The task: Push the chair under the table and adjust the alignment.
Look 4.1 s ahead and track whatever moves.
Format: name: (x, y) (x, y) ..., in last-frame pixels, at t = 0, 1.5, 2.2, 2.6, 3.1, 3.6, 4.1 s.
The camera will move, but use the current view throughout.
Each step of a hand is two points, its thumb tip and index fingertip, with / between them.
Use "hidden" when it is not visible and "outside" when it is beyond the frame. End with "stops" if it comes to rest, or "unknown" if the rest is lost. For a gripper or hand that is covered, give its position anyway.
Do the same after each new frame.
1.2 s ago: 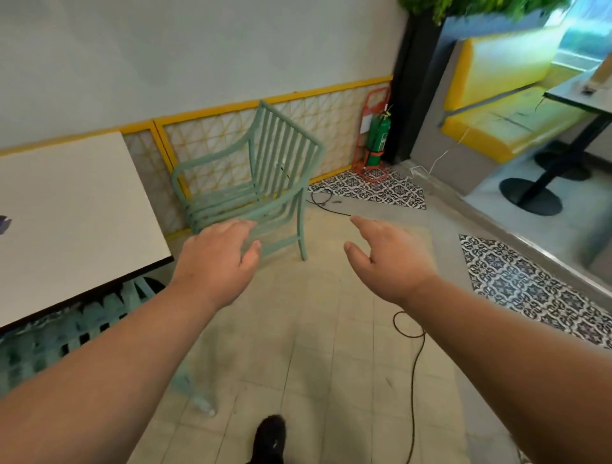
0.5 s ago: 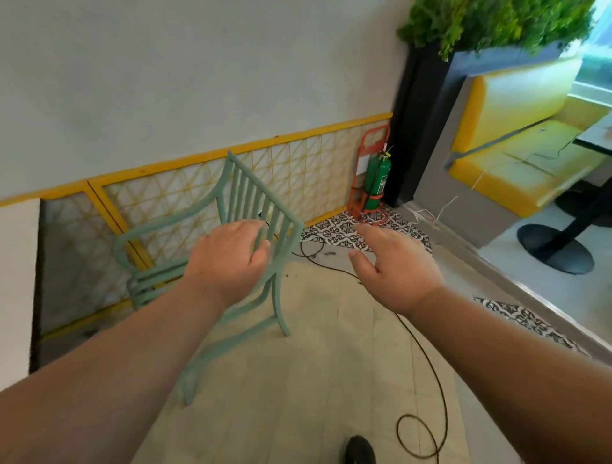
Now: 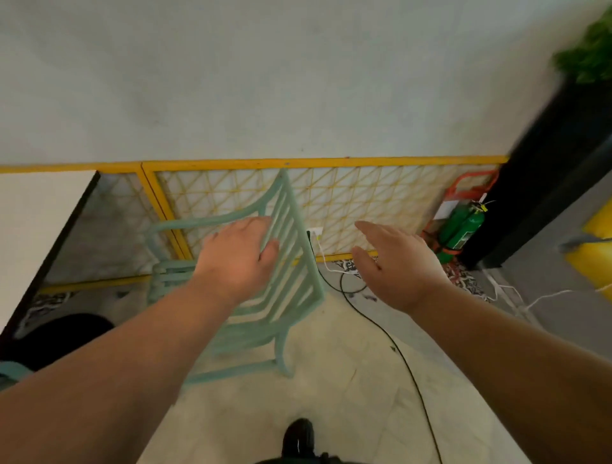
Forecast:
mint green slatted armchair: (244, 292) (251, 270) (238, 260) (203, 255) (172, 248) (166, 237) (169, 214)
left hand: (273, 239)/(268, 221) (307, 238)/(284, 252) (277, 237)/(283, 267) (233, 239)/(237, 270) (190, 240)/(196, 272) (184, 241)/(191, 272) (126, 184)/(100, 185)
right hand: (356, 247)/(359, 223) (288, 207)/(278, 208) (261, 211)/(274, 205) (222, 211)/(236, 208) (182, 211)/(197, 208) (179, 210)/(194, 212) (165, 150)/(157, 145)

